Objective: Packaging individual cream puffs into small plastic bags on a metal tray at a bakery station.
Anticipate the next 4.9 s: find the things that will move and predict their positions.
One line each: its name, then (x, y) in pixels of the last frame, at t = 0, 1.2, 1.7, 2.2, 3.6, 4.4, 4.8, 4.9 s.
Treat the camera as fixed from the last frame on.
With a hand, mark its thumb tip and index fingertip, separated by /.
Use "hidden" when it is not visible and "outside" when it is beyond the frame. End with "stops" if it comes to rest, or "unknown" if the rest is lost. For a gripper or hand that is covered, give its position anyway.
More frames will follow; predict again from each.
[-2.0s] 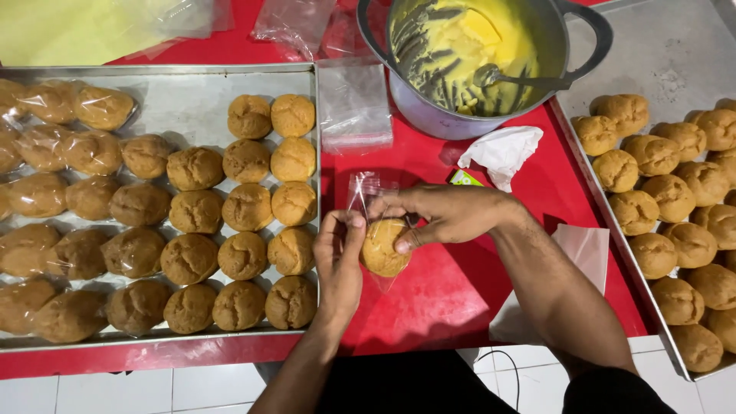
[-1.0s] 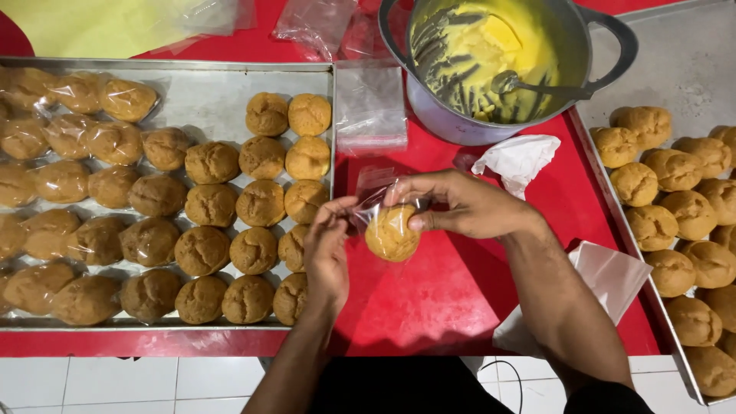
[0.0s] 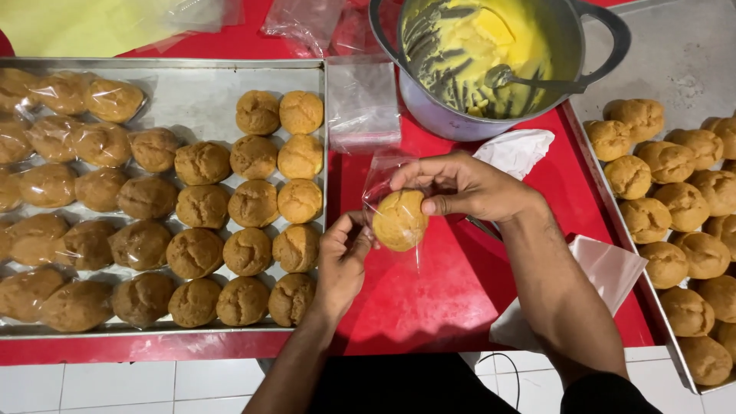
cream puff in clear plastic bag: (399, 221) (382, 223) (378, 220) (387, 222) (381, 225) (372, 226) (368, 227) (365, 225)
left hand: (369, 226)/(378, 225) (359, 223)/(388, 228) (349, 214)/(378, 215) (337, 210)/(346, 192) (344, 188)/(351, 189) (335, 182)/(346, 184) (326, 182)/(338, 186) (322, 178)/(333, 182)
right hand: (418, 215)/(390, 189) (400, 222)/(370, 194) (394, 224)/(369, 198) (401, 209)/(382, 198) (388, 216)/(382, 204) (378, 219)/(379, 203) (384, 227)/(377, 168) (385, 233)/(371, 183)

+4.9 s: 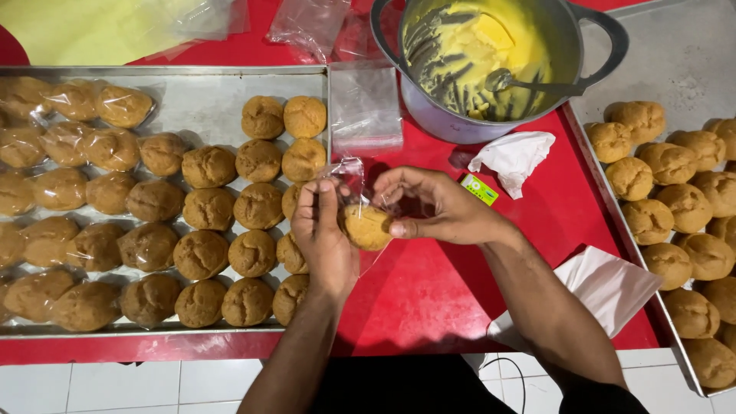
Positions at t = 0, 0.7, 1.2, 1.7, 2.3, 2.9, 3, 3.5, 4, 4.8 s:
cream puff in clear plastic bag: (368, 227) (325, 207) (326, 205) (359, 214) (369, 208) (370, 215) (370, 216) (373, 193) (356, 191) (371, 208)
left hand: (326, 180)/(337, 185) (293, 163)/(308, 169) (293, 163)/(308, 175) (319, 171)/(328, 183) (310, 176)/(341, 175) (352, 184)/(356, 185) (352, 182)/(355, 188) (337, 186)/(346, 174) (361, 218)/(337, 166) (368, 240)/(354, 176)
right hand: (388, 234)/(374, 185) (363, 220)/(368, 215) (362, 215)/(368, 212) (369, 211)/(363, 193) (388, 181)/(380, 183) (382, 179)/(377, 185) (382, 179)/(375, 183) (393, 162)/(384, 162) (398, 165)/(389, 155) (403, 189)/(400, 185)

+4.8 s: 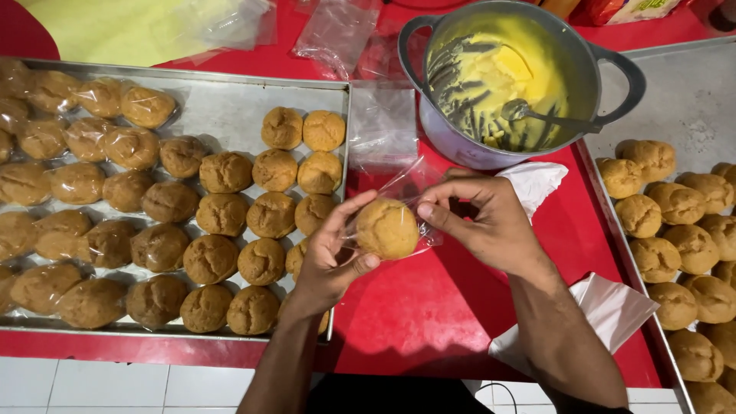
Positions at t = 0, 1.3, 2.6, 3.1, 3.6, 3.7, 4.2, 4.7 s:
cream puff in clear plastic bag: (386, 228) (366, 234) (363, 228) (365, 233) (364, 238) (365, 238) (366, 245) (341, 236)
left hand: (381, 258)/(371, 194) (368, 264)/(361, 192) (380, 260)/(356, 194) (386, 261)/(354, 200) (395, 273)/(356, 202) (395, 272)/(357, 201) (401, 276)/(360, 205) (386, 263)/(329, 201)
right hand: (420, 211)/(418, 207) (402, 230)/(365, 204) (395, 228)/(373, 208) (399, 222)/(392, 223) (400, 229)/(396, 230) (400, 229)/(397, 230) (401, 234)/(396, 234) (391, 259)/(385, 252)

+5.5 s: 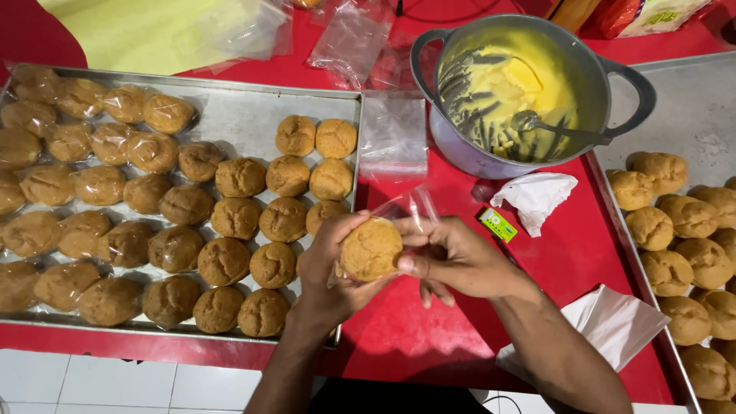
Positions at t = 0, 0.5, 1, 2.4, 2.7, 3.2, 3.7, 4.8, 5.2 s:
cream puff in clear plastic bag: (370, 248) (368, 247) (372, 245) (397, 278) (402, 277) (397, 265) (393, 253) stops
left hand: (400, 266)/(363, 217) (399, 253)/(360, 214) (408, 259)/(360, 213) (385, 245)/(383, 250) (393, 244)/(392, 248) (383, 234)/(384, 237) (379, 227)/(378, 230) (367, 221)/(364, 222) (369, 218)/(363, 215)
right hand: (399, 265)/(372, 233) (399, 250)/(369, 231) (406, 232)/(377, 233) (402, 245)/(388, 255) (403, 242)/(393, 244) (412, 229)/(414, 200) (402, 226)/(397, 229) (401, 221)/(402, 227) (402, 220)/(403, 224)

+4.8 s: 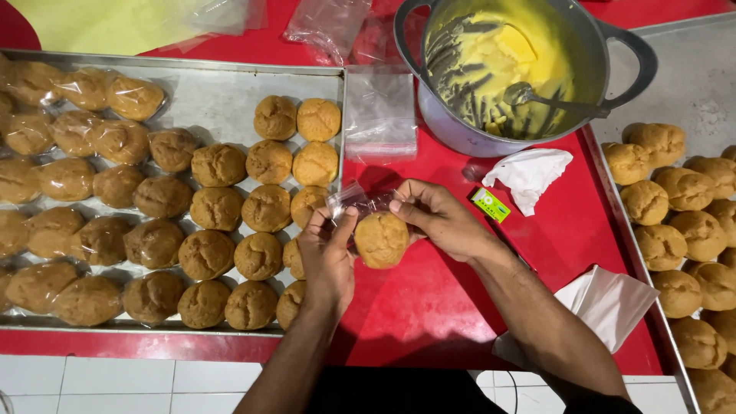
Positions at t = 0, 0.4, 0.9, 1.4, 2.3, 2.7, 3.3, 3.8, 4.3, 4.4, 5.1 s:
cream puff in clear plastic bag: (381, 239) (380, 237) (379, 237) (378, 240) (380, 237) (377, 235) (383, 223) (359, 215) (321, 209) (328, 214) (362, 221)
left hand: (354, 207)/(351, 208) (356, 205)/(351, 201) (358, 205)/(351, 198) (343, 196)/(347, 207) (345, 194)/(349, 202) (352, 193)/(353, 199) (343, 177)/(330, 182) (386, 234)/(337, 188) (306, 234)/(318, 195) (301, 238)/(321, 205) (336, 247)/(370, 191)
right hand: (391, 206)/(392, 211) (392, 204)/(393, 208) (395, 199)/(394, 207) (392, 202)/(397, 208) (392, 196)/(399, 198) (392, 194)/(398, 194) (406, 181)/(413, 180) (399, 181)/(402, 186) (400, 226)/(417, 206) (388, 222)/(418, 165) (389, 205)/(409, 195)

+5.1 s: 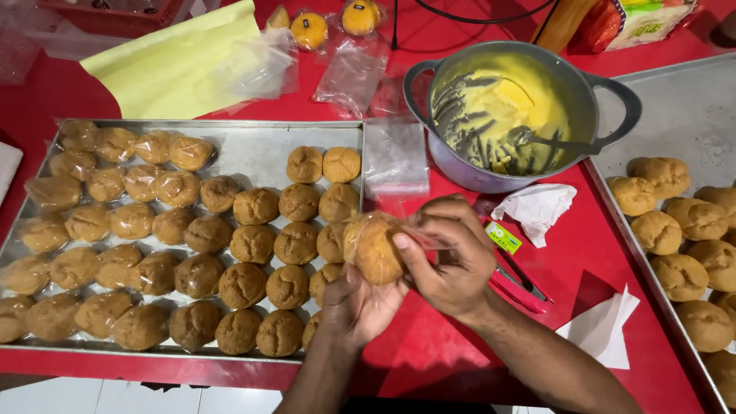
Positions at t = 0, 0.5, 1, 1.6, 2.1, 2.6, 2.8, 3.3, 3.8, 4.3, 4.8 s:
cream puff in clear plastic bag: (377, 248) (380, 249) (378, 248) (392, 234) (397, 237) (404, 250) (406, 250) (409, 250) (410, 253) (396, 251) (394, 249)
left hand: (356, 271)/(385, 224) (353, 271)/(383, 226) (352, 274)/(381, 226) (385, 262)/(352, 193) (389, 229)/(374, 204) (384, 222)/(383, 213) (369, 215)/(383, 216) (391, 217)/(390, 215) (388, 216)/(388, 222) (376, 213)/(378, 219) (378, 218)/(380, 227)
right hand: (399, 233)/(416, 224) (412, 224)/(428, 228) (410, 236)/(427, 197) (412, 227)/(418, 209) (399, 224)/(409, 201) (408, 214)/(409, 205) (408, 215)/(406, 208) (408, 216)/(409, 210) (416, 215)/(421, 209) (406, 263)/(401, 261) (387, 277)/(385, 269)

